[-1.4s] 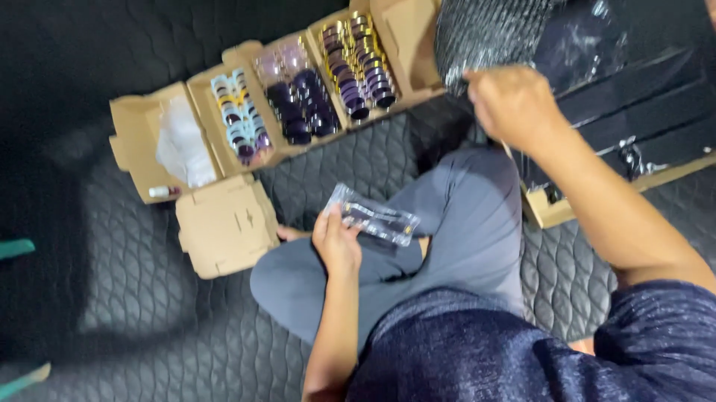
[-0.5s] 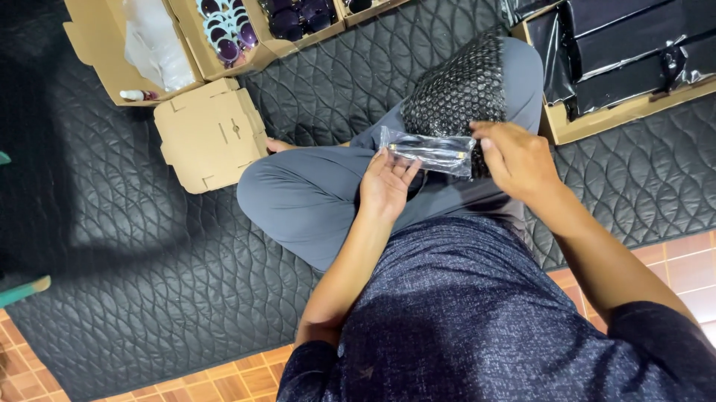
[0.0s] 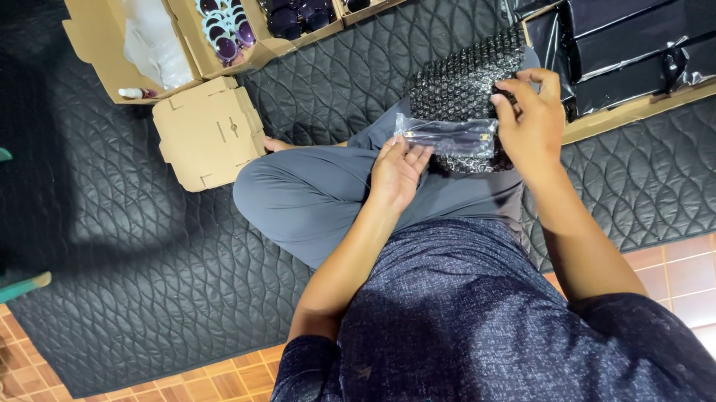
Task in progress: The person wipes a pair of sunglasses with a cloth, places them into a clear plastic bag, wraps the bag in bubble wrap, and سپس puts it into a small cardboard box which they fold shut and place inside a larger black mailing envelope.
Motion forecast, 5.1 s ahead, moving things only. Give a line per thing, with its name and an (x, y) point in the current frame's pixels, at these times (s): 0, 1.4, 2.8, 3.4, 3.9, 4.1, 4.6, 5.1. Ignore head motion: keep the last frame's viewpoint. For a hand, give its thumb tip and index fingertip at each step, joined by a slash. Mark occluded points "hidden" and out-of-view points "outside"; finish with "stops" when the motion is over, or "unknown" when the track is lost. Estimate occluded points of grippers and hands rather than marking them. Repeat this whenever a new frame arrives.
sunglasses in clear plastic bag: (446, 137) (460, 150) (463, 149) (463, 147) (462, 145) (462, 142) hidden hidden
left hand: (403, 140)/(400, 139) (428, 150)/(420, 128) (441, 168)/(437, 157) (432, 154)/(433, 152) (426, 152)/(433, 146) (438, 159)/(433, 145) (427, 144)/(431, 133) (427, 139)/(428, 136)
right hand: (498, 97)/(499, 87) (479, 164)/(481, 142) (495, 165)/(493, 155) (504, 158)/(498, 157) (494, 162)/(490, 150) (495, 156)/(493, 147) (500, 142)/(502, 128) (501, 142)/(501, 130)

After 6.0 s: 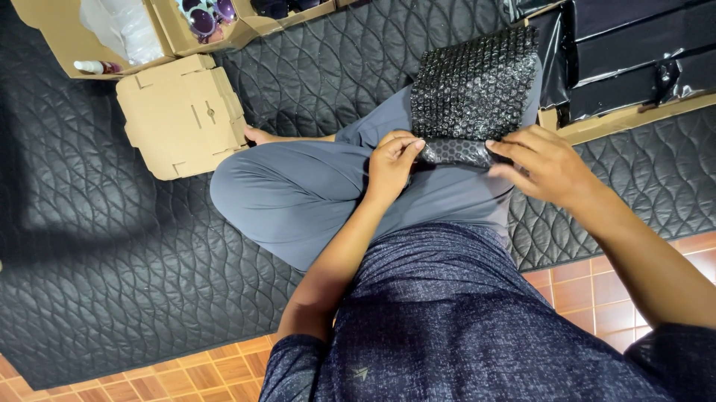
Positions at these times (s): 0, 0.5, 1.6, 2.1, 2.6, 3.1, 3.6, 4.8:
black bubble wrap sheet: (471, 98) (472, 100) (470, 94) (465, 96) (471, 107) (471, 110) (464, 116) (461, 126)
left hand: (420, 143)/(423, 145) (423, 145)/(424, 144) (425, 140)/(416, 138) (420, 132)/(414, 131) (427, 153)/(422, 142) (429, 163)/(425, 140) (424, 136)/(411, 122) (419, 146)/(407, 137)
right hand: (487, 174)/(491, 146) (496, 161)/(491, 142) (497, 145)/(520, 134) (489, 147)/(498, 127) (508, 164)/(510, 152) (507, 159)/(511, 143) (505, 138)/(507, 134) (500, 133)/(510, 129)

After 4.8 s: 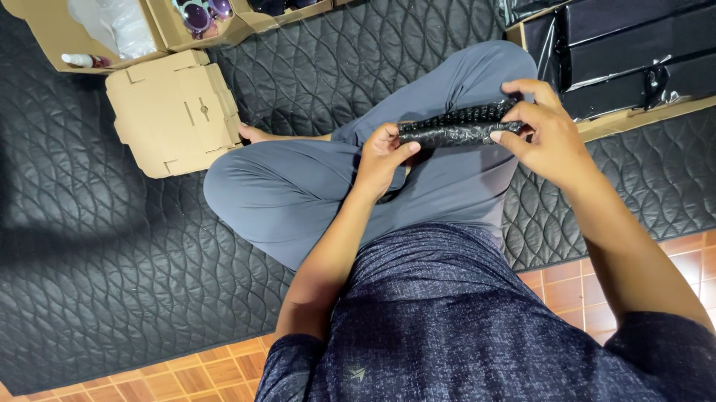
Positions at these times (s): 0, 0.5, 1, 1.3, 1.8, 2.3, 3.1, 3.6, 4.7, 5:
black bubble wrap sheet: (459, 127) (447, 126) (422, 124) (355, 87) (318, 23) (318, 25) (326, 28) stops
small folding cardboard box: (173, 114) (173, 114) (173, 114) (173, 114) (173, 114) (171, 119) (263, 139) (275, 181) (293, 193) (326, 194)
left hand: (417, 146)/(405, 137) (403, 126)/(398, 116) (368, 127)/(361, 117) (306, 103)/(299, 95) (218, 166)/(184, 127) (205, 157)/(198, 146) (178, 193)/(153, 178) (221, 222)/(210, 205) (191, 251)/(211, 201) (234, 218)/(270, 203)
right hand: (497, 134)/(506, 130) (486, 124)/(486, 110) (461, 125)/(471, 103) (391, 81)/(398, 64) (346, 14)/(352, 3) (345, 20)/(362, 13) (322, 119)/(321, 59) (284, 269)/(240, 216) (328, 164)/(306, 126) (350, 140)/(339, 129)

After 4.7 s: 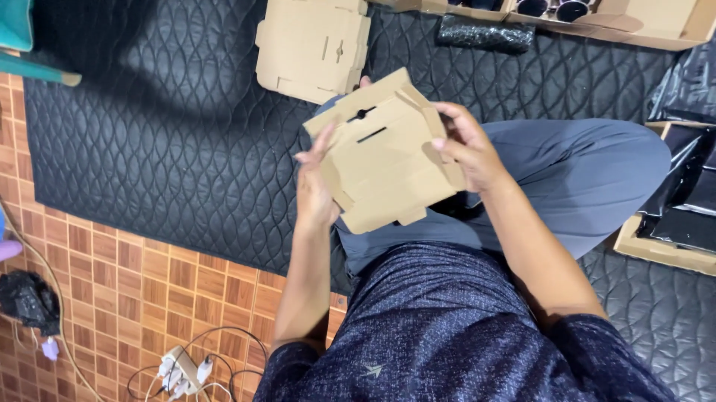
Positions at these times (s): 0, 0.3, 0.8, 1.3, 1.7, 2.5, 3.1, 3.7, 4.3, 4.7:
black bubble wrap sheet: (486, 35) (486, 35) (486, 35) (486, 35) (486, 35) (482, 30) (472, 57) (476, 69) (492, 50) (431, 99)
small folding cardboard box: (385, 154) (410, 171) (419, 180) (430, 194) (422, 200) (402, 167) (377, 151) (379, 135) (436, 73) (449, 76)
left hand: (291, 150)/(325, 120) (332, 145)/(365, 151) (358, 154)/(337, 117) (343, 150)/(383, 155) (393, 157)/(394, 142) (361, 142)/(367, 122) (324, 130)/(332, 118) (327, 143)/(324, 125) (425, 131)/(406, 99) (433, 131)/(410, 106)
right hand: (435, 144)/(435, 103) (468, 135)/(461, 121) (475, 140)/(468, 132) (477, 136)/(467, 124) (442, 161)/(442, 140) (499, 40)/(497, 27) (487, 67)/(495, 58) (481, 78)/(491, 74) (485, 85)/(502, 90) (449, 125)/(462, 120)

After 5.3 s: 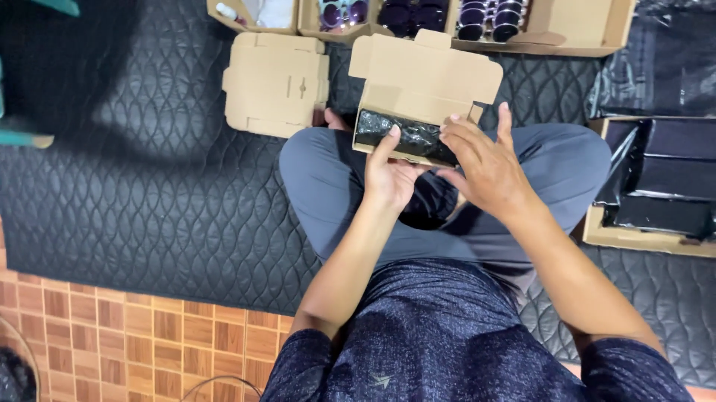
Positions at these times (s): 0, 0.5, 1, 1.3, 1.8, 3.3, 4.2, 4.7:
black bubble wrap sheet: (409, 137) (473, 164) (477, 164) (475, 164) (470, 164) (392, 152) stops
small folding cardboard box: (418, 112) (474, 144) (474, 145) (475, 143) (467, 139) (397, 141) stops
left hand: (397, 127)/(396, 122) (432, 151)/(429, 134) (435, 153)/(431, 133) (434, 155)/(417, 132) (420, 155)/(416, 147) (329, 148)/(336, 119) (330, 140)/(340, 122) (331, 139)/(341, 122)
right hand: (437, 162)/(442, 135) (500, 186)/(505, 166) (519, 169)/(516, 167) (518, 167)/(519, 167) (518, 171)/(518, 164) (444, 133)/(456, 107) (450, 125)/(450, 101) (454, 124)/(452, 102)

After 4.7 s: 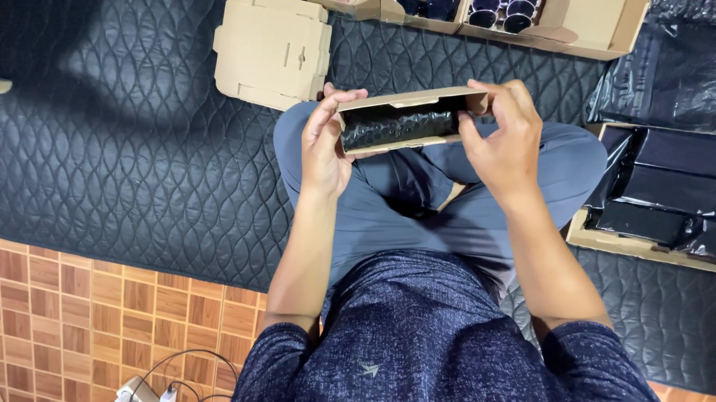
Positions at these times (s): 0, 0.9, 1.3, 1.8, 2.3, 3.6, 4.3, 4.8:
black bubble wrap sheet: (402, 127) (392, 140) (378, 114) (385, 135) (386, 128) hidden hidden hidden
small folding cardboard box: (406, 118) (399, 122) (402, 104) (390, 134) (387, 136) (371, 111) (422, 171) (417, 155)
left hand: (336, 112)/(348, 95) (333, 119)/(348, 104) (331, 108)/(339, 69) (353, 107)/(362, 79) (377, 111)/(362, 83) (372, 84)/(343, 65) (371, 97)/(399, 75) (384, 106)/(398, 75)
right hand: (467, 110)/(470, 86) (463, 118)/(458, 101) (457, 128)/(458, 106) (411, 150)/(420, 163) (400, 148)/(407, 128) (388, 161)/(397, 114) (386, 89)/(399, 16) (392, 75)/(409, 13)

